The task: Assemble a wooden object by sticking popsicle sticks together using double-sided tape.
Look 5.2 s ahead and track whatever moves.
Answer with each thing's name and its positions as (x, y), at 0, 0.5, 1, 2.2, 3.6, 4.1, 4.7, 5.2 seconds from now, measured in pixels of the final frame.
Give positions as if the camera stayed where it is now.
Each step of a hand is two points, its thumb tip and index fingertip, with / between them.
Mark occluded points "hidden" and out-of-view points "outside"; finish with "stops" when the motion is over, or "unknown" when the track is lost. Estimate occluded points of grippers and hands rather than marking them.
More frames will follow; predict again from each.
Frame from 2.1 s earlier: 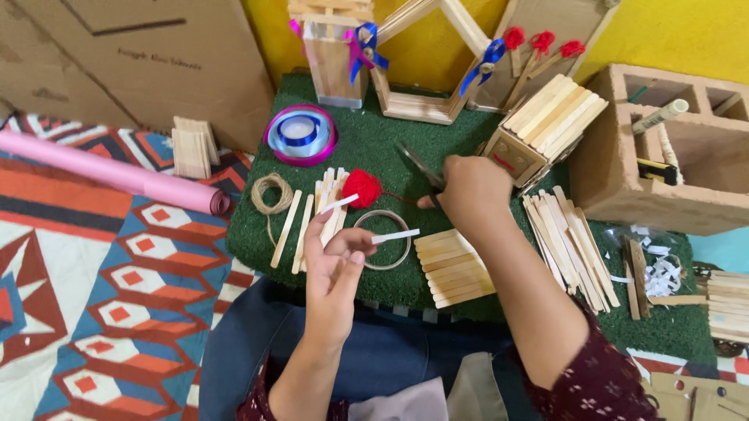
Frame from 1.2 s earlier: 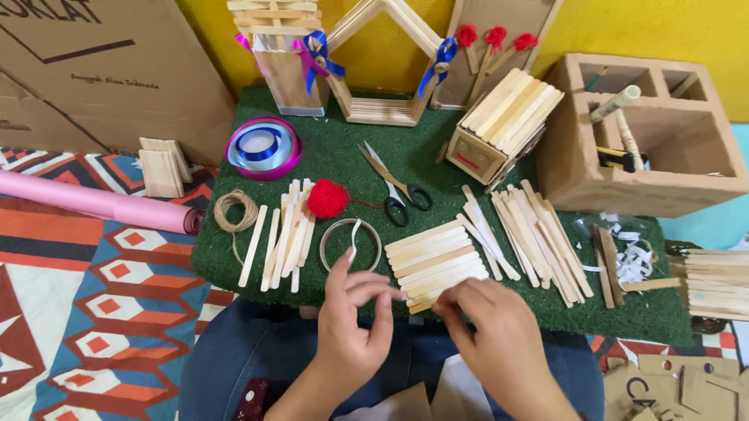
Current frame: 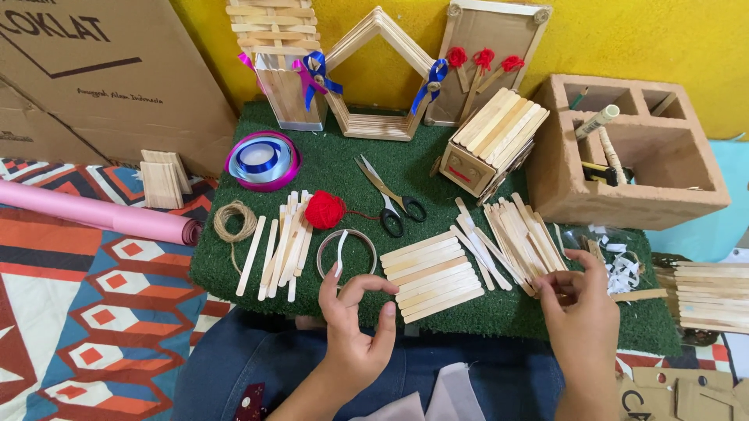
wooden popsicle stick: hidden hidden (534, 264) (411, 309) (424, 308) (420, 309) (410, 300) (433, 267)
white strip of double-sided tape: (559, 240) (562, 242) (565, 244) hidden (426, 308) (420, 309) (416, 301) (438, 270)
white strip of double-sided tape: (341, 251) (339, 254) (348, 251) (379, 249) (391, 255) (389, 258) (363, 251) (365, 238)
left hand: (387, 306)/(344, 267) (387, 305)/(343, 268) (392, 305)/(349, 264) (402, 302)/(376, 261) (412, 308)/(390, 265) (408, 306)/(388, 268) (393, 297)/(364, 262) (388, 298)/(359, 252)
right hand: (539, 281)/(565, 258) (526, 284)/(545, 256) (550, 284)/(574, 260) (452, 325)/(450, 325) (438, 313)/(440, 319) (436, 304)/(451, 314) (455, 311)/(464, 295) (465, 287)/(466, 286)

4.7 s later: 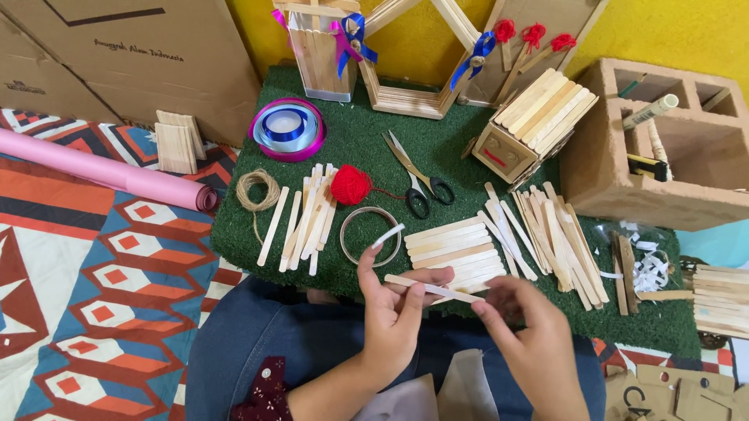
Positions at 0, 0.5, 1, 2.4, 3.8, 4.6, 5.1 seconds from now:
wooden popsicle stick: (434, 290) (458, 257) stops
wooden popsicle stick: hidden hidden hidden (566, 242) (443, 293) stops
white strip of double-sided tape: (440, 291) (463, 260) (462, 266) stops
white strip of double-sided tape: (389, 235) (392, 221) hidden hidden (447, 295) stops
left hand: (417, 285)/(388, 246) (411, 286)/(385, 236) (436, 327)/(455, 292) (425, 295)/(427, 265) (426, 287)/(457, 290) stops
right hand: (478, 304)/(487, 289) (489, 281)/(489, 279) (482, 297)/(481, 301) (550, 265)/(586, 254) (464, 305)/(461, 307) (462, 303)/(459, 304) (462, 302)/(458, 301)

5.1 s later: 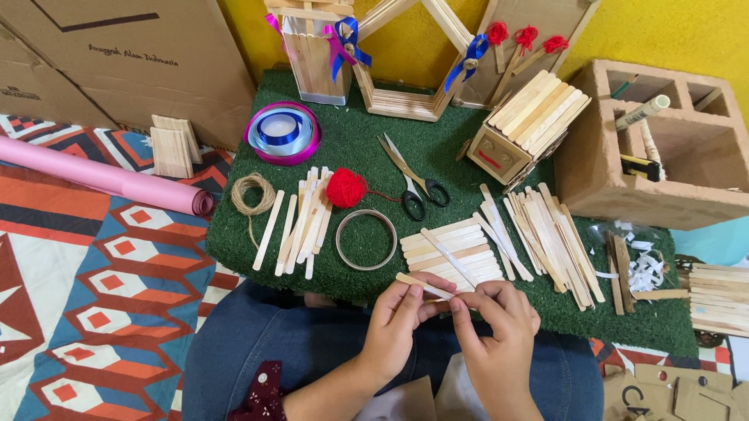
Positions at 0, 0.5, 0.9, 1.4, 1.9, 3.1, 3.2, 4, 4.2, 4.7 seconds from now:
panel of popsicle sticks: (452, 257) (452, 257) (452, 257) (452, 257) (452, 257) (458, 289) (459, 290) (447, 280) (447, 278) (442, 268)
wooden popsicle stick: (451, 260) (451, 260) (451, 260) (451, 260) (451, 260) (471, 253) (472, 254) (487, 246) (478, 249) (437, 293)
wooden popsicle stick: (437, 291) (436, 294) (409, 297) (430, 305) (489, 248) hidden hidden hidden hidden hidden
white strip of double-sided tape: (455, 264) (455, 264) (455, 264) (455, 264) (455, 264) hidden hidden (490, 248) (482, 252) (444, 295)
white strip of double-sided tape: (439, 291) (438, 294) (420, 298) (437, 310) (492, 251) hidden hidden hidden hidden hidden
left hand: (419, 287)/(446, 289) (428, 291)/(444, 288) (398, 293)/(419, 291) (424, 298)/(435, 302) (393, 278)/(379, 240) (435, 309)/(452, 298) (431, 308)/(449, 296) (427, 298)/(448, 290) (426, 298)/(446, 287) (418, 299)/(394, 265)
right hand: (454, 302)/(451, 301) (450, 296)/(455, 303) (454, 303)/(481, 326) (447, 324)/(455, 323) (520, 262)/(532, 252) (498, 279)/(494, 276) (499, 279)/(495, 275) (518, 274)/(513, 269) (511, 278)/(506, 271) (480, 305)/(473, 304)

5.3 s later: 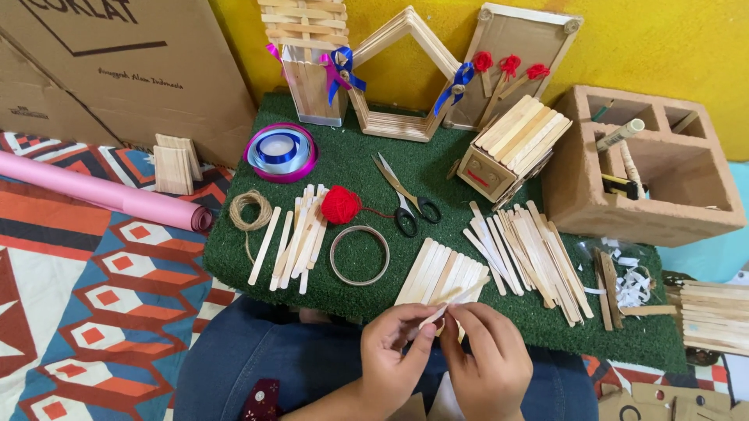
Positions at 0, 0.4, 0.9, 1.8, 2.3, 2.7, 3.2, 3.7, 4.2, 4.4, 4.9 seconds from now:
wooden popsicle stick: (451, 304) (446, 312) (447, 317) (446, 317) (445, 316) (444, 317) (447, 318) (445, 317) (466, 308) (462, 302) (439, 281)
left hand: (431, 325)/(435, 312) (436, 334)/(441, 317) (443, 336)/(448, 319) (439, 333)/(445, 317) (438, 331)/(445, 317) (436, 330)/(443, 318) (440, 337)/(445, 326) (439, 336)/(443, 323) (441, 337)/(445, 327) (429, 322)/(434, 316) (393, 288)/(403, 282)
right hand: (451, 314)/(452, 308) (455, 315)/(454, 311) (454, 317)/(454, 312) (458, 316)/(453, 313) (454, 316)/(453, 312) (453, 315)/(452, 313) (458, 316)/(458, 313) (452, 317)/(454, 312) (471, 318)/(468, 319) (496, 311)/(486, 309) (560, 276)/(557, 276)

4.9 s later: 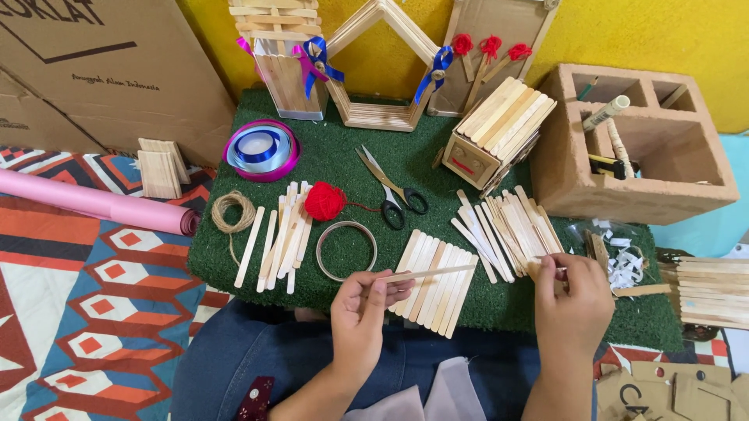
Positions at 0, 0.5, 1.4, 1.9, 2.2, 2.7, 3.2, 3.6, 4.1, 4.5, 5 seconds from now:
panel of popsicle sticks: (432, 283) (432, 283) (432, 283) (432, 283) (432, 283) (432, 283) (427, 293) (421, 307) (422, 315) stops
wooden popsicle stick: (427, 274) (419, 275) (415, 279) (434, 281) (450, 295) (452, 293) (459, 257) (446, 262) (424, 270) stops
left hand: (381, 284)/(392, 276) (371, 280)/(381, 273) (375, 282)/(386, 278) (386, 286)/(397, 283) (398, 298)/(410, 298) (400, 299)/(400, 276) (419, 327)/(439, 308) (413, 342)/(431, 327) (446, 386)/(435, 297) (451, 384)/(426, 292) (444, 379)/(429, 291)
right hand: (552, 261)/(549, 261) (576, 267)/(574, 258) (655, 277)/(653, 264) (694, 298)/(718, 270) (495, 326)/(497, 284) (495, 303)/(495, 294) (495, 286)/(494, 280) (486, 288)/(483, 286) (466, 286)/(462, 282) (466, 287)/(461, 287) (467, 286)/(459, 288)

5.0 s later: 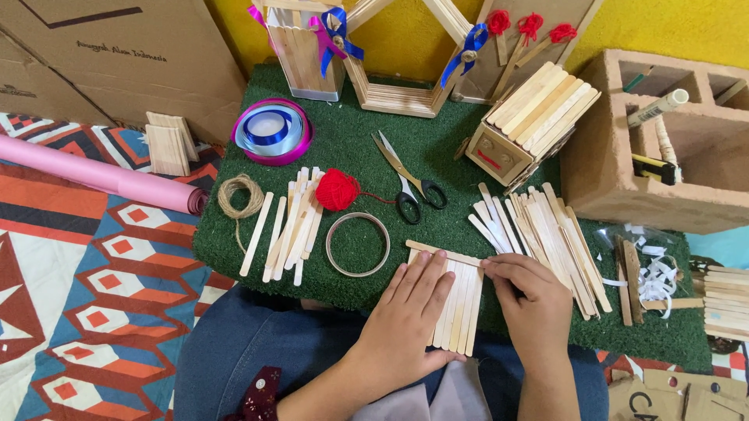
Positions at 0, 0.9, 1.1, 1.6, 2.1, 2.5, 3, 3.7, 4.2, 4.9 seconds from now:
panel of popsicle sticks: (442, 301) (444, 301) (443, 300) (443, 300) (444, 300) (445, 299) (446, 300) (446, 298) (445, 294) (460, 298)
wooden popsicle stick: (446, 254) (447, 254) (446, 253) (447, 254) (446, 255) (450, 255) (450, 255) (448, 253) (446, 250) (471, 256)
left hand: (463, 362)/(453, 274) (462, 354)/(452, 275) (460, 350)/(451, 275) (459, 352)/(451, 274) (463, 354)/(451, 275) (465, 358)/(453, 274) (465, 364)/(456, 270) (464, 363)/(454, 268) (470, 373)/(450, 269) (458, 342)/(396, 260)
right hand: (491, 270)/(483, 272) (492, 269)/(485, 264) (492, 267)/(484, 265) (491, 268)/(485, 264) (496, 266)/(480, 263) (497, 270)/(491, 251) (475, 283)/(453, 262) (466, 280)/(449, 262) (517, 274)/(513, 260) (509, 279)/(511, 270)

